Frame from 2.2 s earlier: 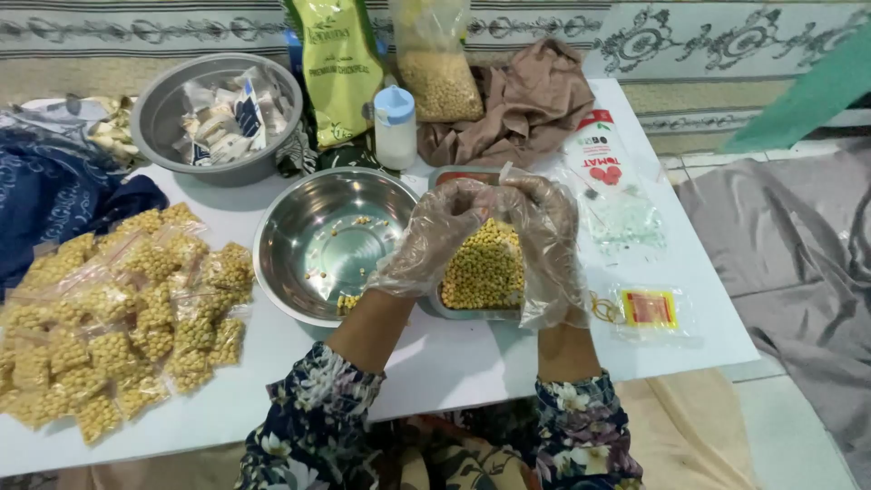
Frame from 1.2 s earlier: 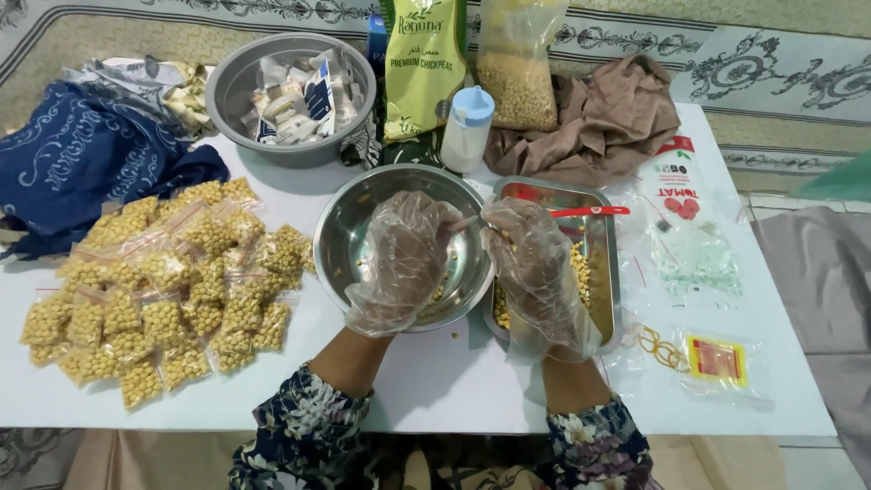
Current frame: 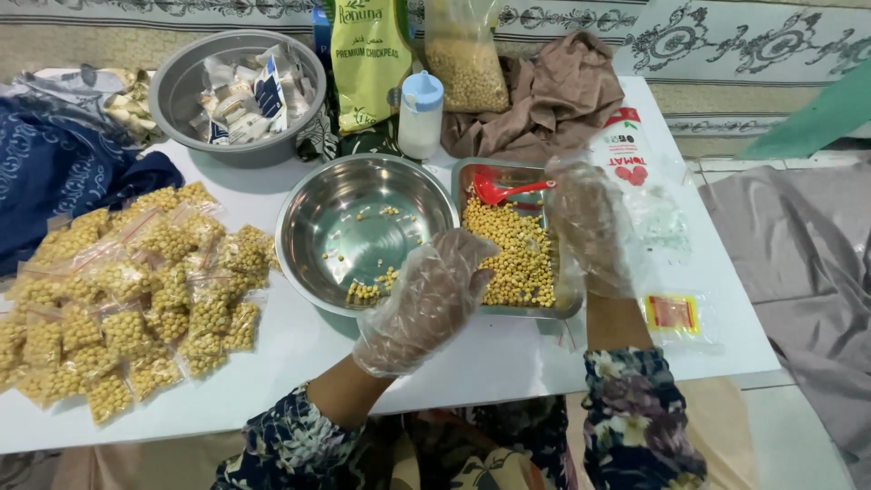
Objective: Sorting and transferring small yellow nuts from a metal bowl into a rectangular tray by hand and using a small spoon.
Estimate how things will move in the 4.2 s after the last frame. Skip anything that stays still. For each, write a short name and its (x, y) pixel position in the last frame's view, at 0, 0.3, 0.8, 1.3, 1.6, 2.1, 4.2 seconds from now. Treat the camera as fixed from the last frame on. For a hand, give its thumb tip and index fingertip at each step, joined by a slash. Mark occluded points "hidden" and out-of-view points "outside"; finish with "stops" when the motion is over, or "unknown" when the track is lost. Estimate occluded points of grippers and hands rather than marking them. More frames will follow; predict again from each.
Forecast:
red plastic spoon: (509, 191) (509, 196) (557, 197) (562, 211) (565, 215) (551, 237) (546, 253)
loose yellow chickpeas: (514, 255) (514, 255) (537, 248) (544, 242) (537, 241) (544, 263) (535, 270)
left hand: (497, 262)/(493, 256) (519, 295)/(513, 260) (526, 265)/(525, 222) (544, 267)/(526, 215) (532, 260)/(510, 215) (527, 213)/(520, 226) (503, 231)/(488, 241)
right hand: (550, 212)/(569, 175) (544, 188)/(552, 183) (580, 210)/(589, 222) (597, 262)/(588, 238) (569, 250)/(579, 240) (582, 245)/(575, 237) (593, 260)/(578, 253)

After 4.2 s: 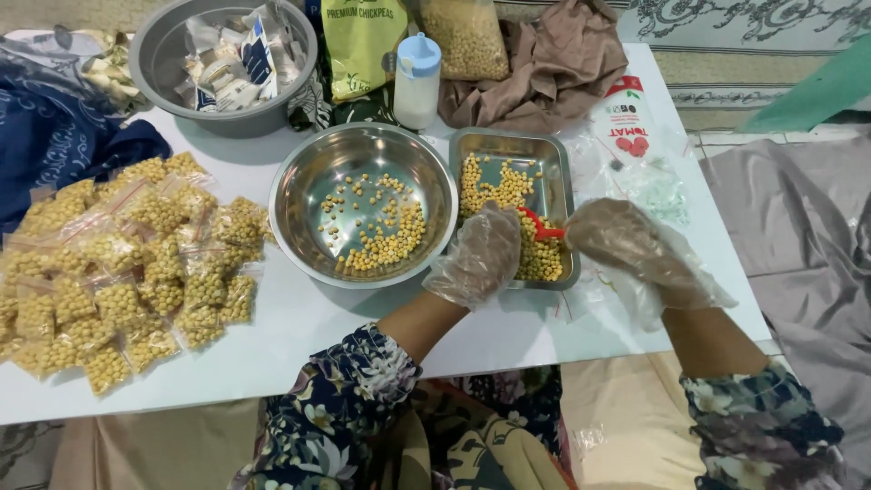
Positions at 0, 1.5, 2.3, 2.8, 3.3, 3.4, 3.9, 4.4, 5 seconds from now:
red plastic spoon: (542, 230) (529, 202) (542, 230) (460, 169) (516, 167) (512, 170) (538, 200) (533, 251) (483, 167)
loose yellow chickpeas: (531, 248) (516, 250) (526, 251) (414, 167) (337, 233) stops
left hand: (498, 208)/(483, 219) (498, 202)/(488, 175) (505, 211)/(492, 210) (422, 171)/(407, 143) (423, 206)/(437, 188) (475, 202)/(473, 194) (489, 218)/(480, 205) (492, 219)/(488, 229) (454, 165)/(452, 150)
right hand: (589, 237)/(574, 230) (604, 219)/(568, 201) (590, 237)/(577, 227) (519, 208)/(514, 166) (542, 188)/(543, 189) (542, 203)/(548, 202) (599, 249)/(572, 214) (612, 243)/(582, 250) (544, 192)/(535, 166)

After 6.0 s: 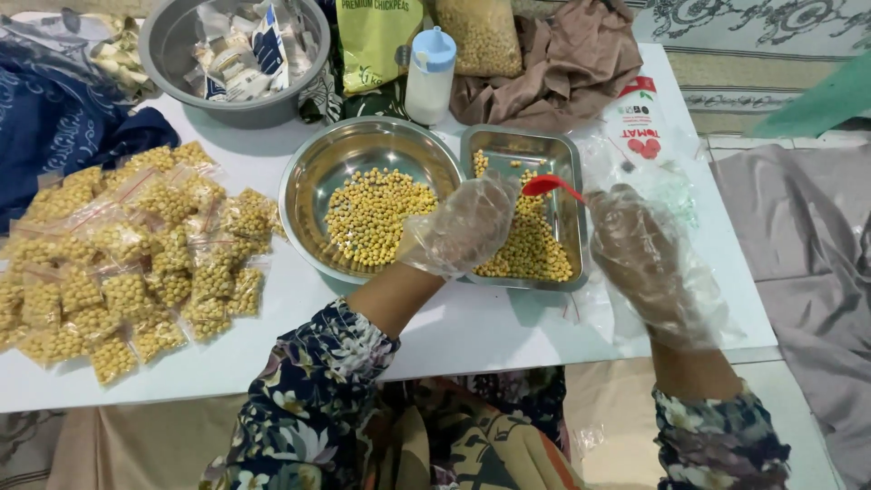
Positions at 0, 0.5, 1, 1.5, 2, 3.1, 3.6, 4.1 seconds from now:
red plastic spoon: (553, 184) (561, 227) (552, 235) (448, 162) (513, 204) stops
small bottle with blue cap: (430, 78) (430, 78) (430, 78) (430, 78) (430, 78) (438, 128) (453, 86) (431, 83)
loose yellow chickpeas: (377, 218) (377, 218) (377, 218) (377, 218) (377, 218) (377, 218) (377, 218) (333, 214)
left hand: (488, 206)/(491, 180) (504, 231)/(489, 229) (515, 190)/(508, 207) (435, 180)/(428, 144) (354, 155)/(340, 150) (374, 184)/(367, 161) (359, 182)/(353, 160) (327, 169)/(327, 188)
right hand: (589, 203)/(589, 206) (619, 272)/(574, 252) (584, 252)/(576, 241) (596, 187)/(554, 161) (540, 235)/(553, 202) (413, 151)/(403, 117) (420, 102)/(453, 59) (426, 248)/(406, 204)

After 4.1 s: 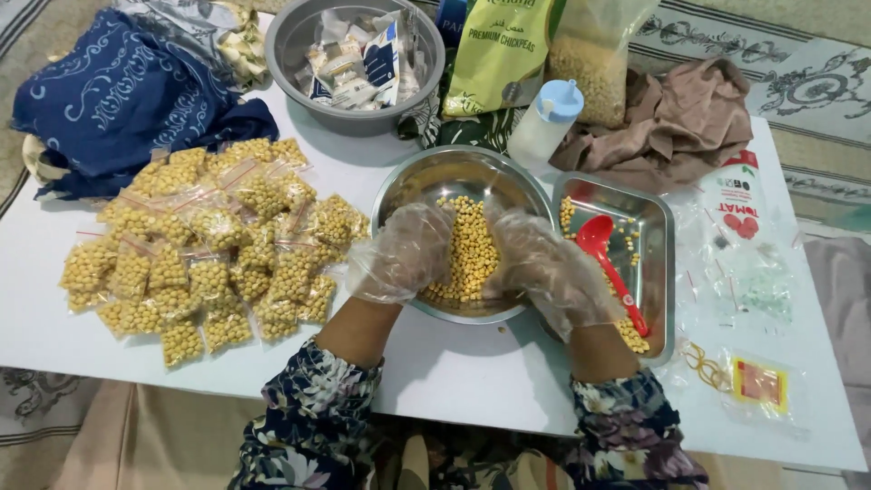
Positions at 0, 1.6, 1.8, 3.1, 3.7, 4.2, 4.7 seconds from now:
left hand: (423, 189)/(415, 206) (437, 246)/(418, 217) (434, 222)/(431, 225) (445, 253)/(434, 200) (466, 227)/(458, 167) (442, 211)/(431, 206) (411, 229)/(428, 213)
right hand: (505, 282)/(490, 234) (469, 283)/(469, 276) (472, 266)/(469, 244) (477, 283)/(485, 201) (465, 235)/(479, 173) (483, 247)/(472, 223) (468, 299)/(475, 224)

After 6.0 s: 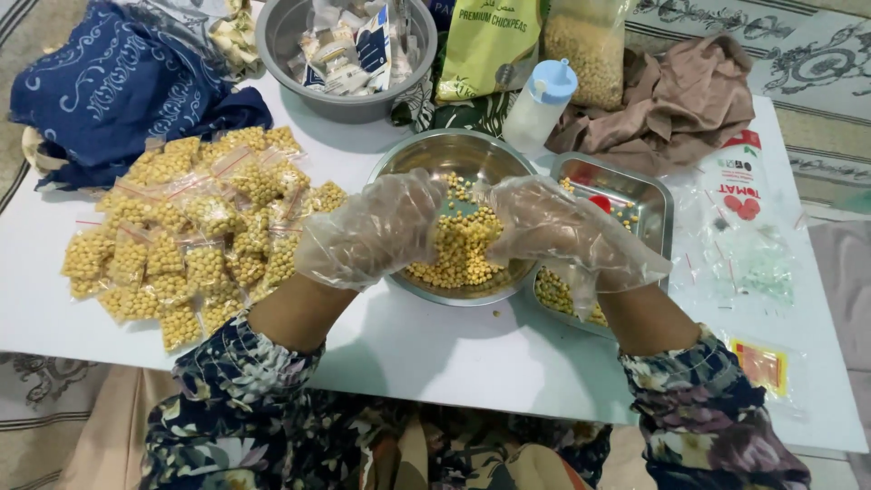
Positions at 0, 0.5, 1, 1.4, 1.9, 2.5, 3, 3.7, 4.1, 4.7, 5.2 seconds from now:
loose yellow chickpeas: (463, 242) (458, 238) (460, 233) (464, 233) (450, 232) (400, 223) stops
left hand: (409, 177)/(419, 175) (432, 190)/(425, 181) (438, 248)/(428, 195) (439, 202)/(450, 174) (441, 218)/(456, 194) (458, 220)/(457, 220) (518, 276)/(524, 181) (536, 299)/(526, 199) (522, 279)/(503, 193) (642, 305)/(672, 244) (719, 257)/(718, 254)
right hand: (513, 267)/(494, 233) (465, 249)/(454, 207) (486, 263)/(459, 188) (490, 230)/(484, 189) (498, 221)/(489, 196) (497, 230)/(483, 188) (511, 274)/(485, 171) (513, 229)/(466, 178) (473, 254)/(475, 183) (595, 297)/(588, 275) (737, 279)/(738, 269)

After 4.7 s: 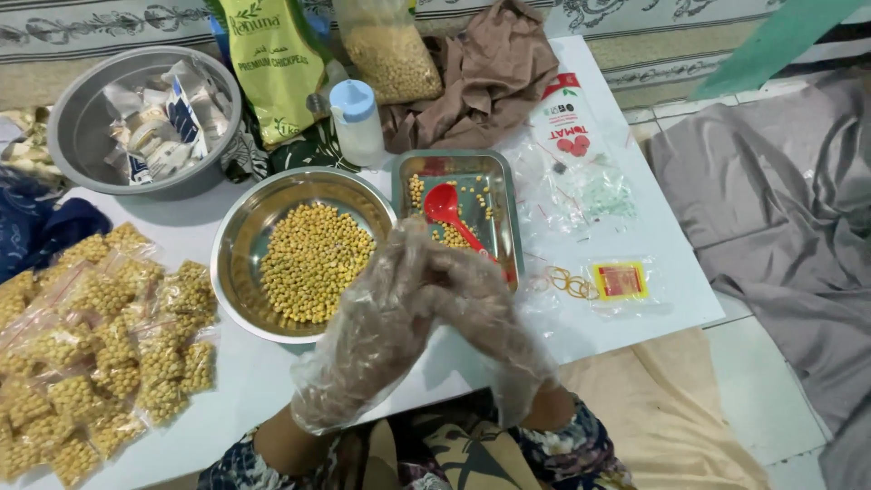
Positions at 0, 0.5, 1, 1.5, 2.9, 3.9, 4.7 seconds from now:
small clear zip bag: hidden (587, 207) (578, 197) (348, 231) (297, 252) (287, 256) (299, 268)
left hand: (449, 285)/(430, 227) (568, 198)/(568, 195) (566, 188)/(557, 191) (357, 229)/(354, 222) (297, 242)/(283, 259) (301, 249)/(280, 268) (323, 265)/(291, 273)
right hand: (411, 291)/(409, 271) (593, 211)/(591, 201) (583, 199)/(587, 191) (355, 231)/(349, 211) (298, 231)/(276, 228) (296, 236)/(272, 254) (302, 242)/(293, 249)

